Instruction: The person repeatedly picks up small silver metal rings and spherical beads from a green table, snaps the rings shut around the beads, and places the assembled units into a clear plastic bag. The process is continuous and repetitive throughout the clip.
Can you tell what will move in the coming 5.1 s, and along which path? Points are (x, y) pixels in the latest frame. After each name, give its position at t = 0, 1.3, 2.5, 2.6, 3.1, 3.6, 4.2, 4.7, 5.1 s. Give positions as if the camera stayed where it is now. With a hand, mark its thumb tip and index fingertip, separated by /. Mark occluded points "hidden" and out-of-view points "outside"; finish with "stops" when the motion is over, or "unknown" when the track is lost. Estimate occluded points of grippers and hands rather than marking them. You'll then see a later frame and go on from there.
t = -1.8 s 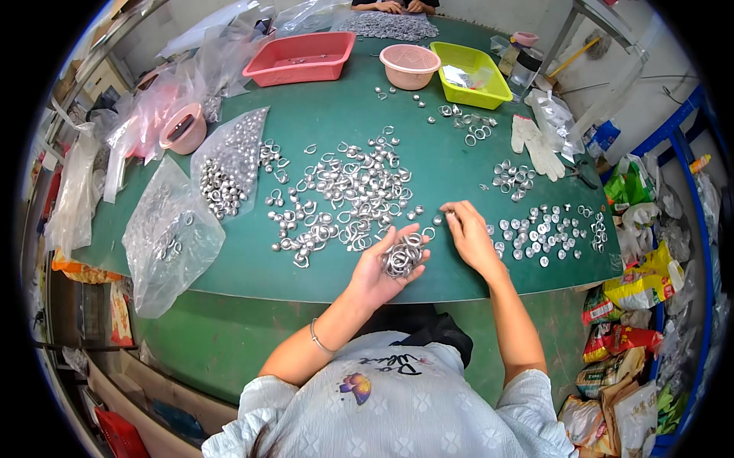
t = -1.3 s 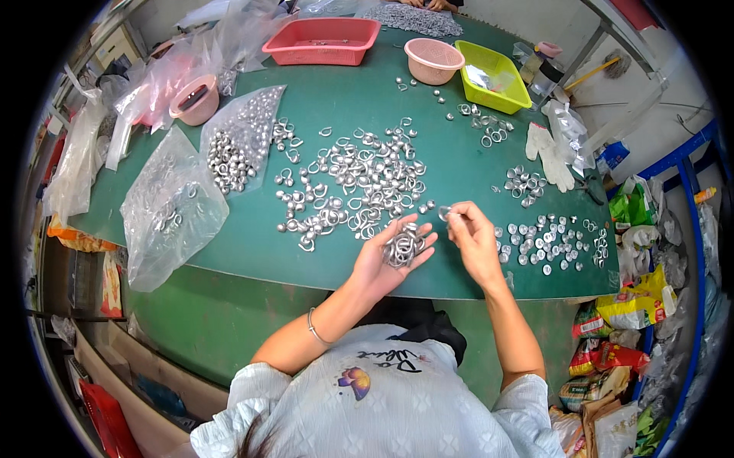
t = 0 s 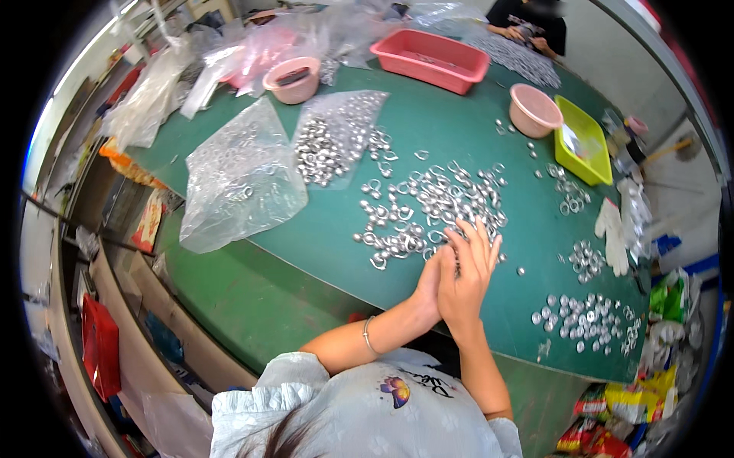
bunch of silver rings: hidden hidden hidden hidden (445, 210) (428, 220) (421, 212) (467, 260) (471, 265)
left hand: (450, 239)/(474, 234) (215, 168)/(220, 158) (436, 214)/(449, 204) (435, 214)/(446, 206) (439, 207)/(441, 199) (427, 208)/(434, 213) (420, 199)/(425, 206) (458, 252)/(463, 251) (459, 273)/(462, 264)
right hand: (446, 251)/(453, 229) (434, 280)/(429, 274) (529, 234)/(526, 240) (525, 237)/(523, 242) (510, 228)/(511, 217) (559, 260)/(557, 262) (572, 283)/(575, 281) (478, 270)/(472, 267) (479, 268)/(477, 274)

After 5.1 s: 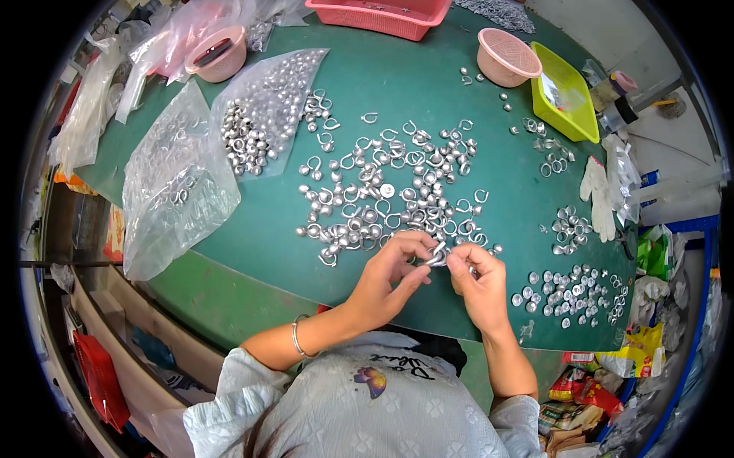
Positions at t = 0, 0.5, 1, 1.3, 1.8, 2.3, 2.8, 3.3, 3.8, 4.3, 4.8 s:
bunch of silver rings: (437, 255) (448, 260) (442, 277) (436, 273) (426, 295) (428, 285) (399, 308) hidden hidden hidden hidden
left hand: (423, 268)/(426, 257) (435, 269)/(441, 245) (427, 272)/(432, 255) (427, 267)/(444, 252) (426, 275)/(444, 269) (417, 290)/(436, 239) (411, 289)/(425, 295) (395, 237)/(397, 229) (396, 221)/(396, 213) (378, 221)/(386, 201) (358, 213)/(369, 195)
right hand: (448, 258)/(446, 263) (463, 254)/(456, 259) (456, 267)/(450, 277) (447, 277)/(451, 271) (438, 290)/(434, 276) (434, 297)/(437, 273) (446, 245)/(448, 229) (467, 240)/(463, 231) (484, 240)/(479, 246) (452, 238)/(464, 240) (505, 266)/(502, 269)

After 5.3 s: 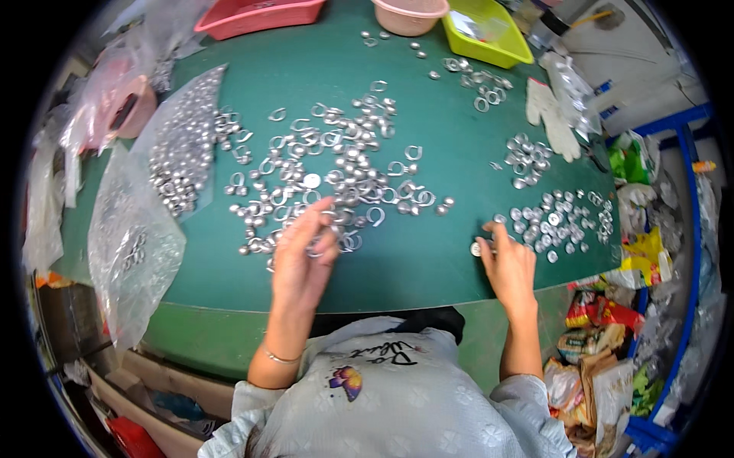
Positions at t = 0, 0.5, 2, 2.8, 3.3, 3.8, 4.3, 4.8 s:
bunch of silver rings: hidden (351, 269) hidden hidden (323, 262) (319, 252) (316, 241) (349, 289)
left hand: (311, 214)/(327, 198) (351, 238)/(370, 226) (350, 207)/(358, 201) (374, 246)/(366, 215) (310, 223)/(344, 217) (354, 261)/(347, 244) (335, 234)/(341, 232) (342, 262)/(349, 279)
right hand: (483, 241)/(489, 232) (381, 248)/(382, 227) (368, 217)/(369, 206) (387, 201)/(375, 229) (408, 205)/(414, 195) (395, 206)/(399, 208) (394, 206)/(382, 198) (369, 223)/(370, 221)

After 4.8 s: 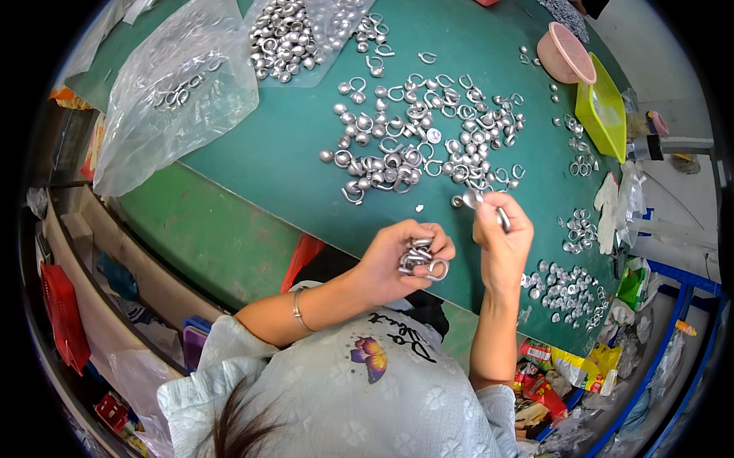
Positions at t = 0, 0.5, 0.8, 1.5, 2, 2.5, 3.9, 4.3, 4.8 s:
bunch of silver rings: (421, 258) (442, 259) (427, 262) (377, 284) (373, 263) (389, 253) (443, 188) (451, 196) (449, 202)
left hand: (428, 228)/(428, 249) (450, 221)/(466, 235) (431, 227)/(449, 238) (386, 240)/(395, 273) (380, 218)/(397, 251) (400, 216)/(415, 240) (449, 159)/(464, 165) (453, 163)/(470, 167) (451, 162)/(478, 173)
right hand: (472, 209)/(473, 208) (433, 253)/(444, 249) (459, 249)/(465, 235) (463, 276)/(464, 269) (546, 285)/(540, 277) (624, 226)/(623, 219) (524, 104)/(526, 94) (505, 147)/(506, 134) (518, 144)/(521, 138)

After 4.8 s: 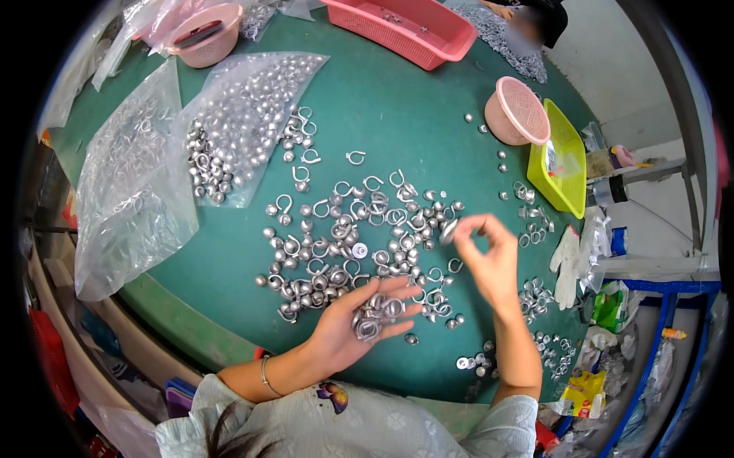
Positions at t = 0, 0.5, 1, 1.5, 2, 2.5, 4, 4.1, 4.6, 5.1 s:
bunch of silver rings: (375, 316) (375, 325) (377, 327) (384, 327) (391, 321) (210, 215) hidden hidden hidden hidden
bunch of silver rings: hidden hidden hidden hidden hidden hidden (397, 291) (399, 293) (368, 305) (363, 291)
left hand: (374, 278)/(406, 282) (374, 281)/(400, 309) (375, 288)/(403, 298) (382, 292)/(411, 299) (392, 295)/(410, 292) (203, 201)/(206, 180) (380, 300)/(385, 281) (379, 301)/(386, 284) (372, 306)/(390, 278) (354, 290)/(384, 267)
right hand: (452, 240)/(454, 234) (463, 224)/(463, 208) (464, 243)/(470, 242) (448, 244)/(453, 231) (434, 272)/(432, 252) (420, 229)/(423, 215) (397, 304)/(397, 279) (397, 306)/(398, 282) (416, 225)/(416, 213) (432, 232)/(432, 229)

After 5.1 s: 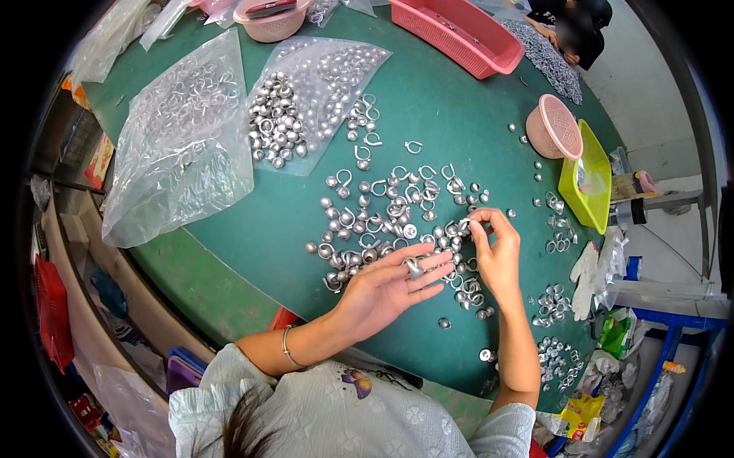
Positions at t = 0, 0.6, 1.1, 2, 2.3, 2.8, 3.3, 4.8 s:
bunch of silver rings: (413, 267) (423, 268) (441, 286) (397, 304) (384, 302) (387, 297) (398, 283) (387, 255)
left hand: (407, 264)/(434, 247) (419, 264)/(440, 255) (434, 296)/(439, 277) (406, 284)/(422, 279) (405, 275)/(425, 276) (403, 269)/(424, 269) (402, 252)/(422, 247) (382, 233)/(403, 226)
right hand: (475, 224)/(476, 221) (429, 282)/(437, 262) (448, 280)/(443, 266) (461, 256)/(465, 243) (443, 235)/(451, 219) (443, 211)/(441, 197) (428, 241)/(426, 224) (427, 207)/(438, 208)

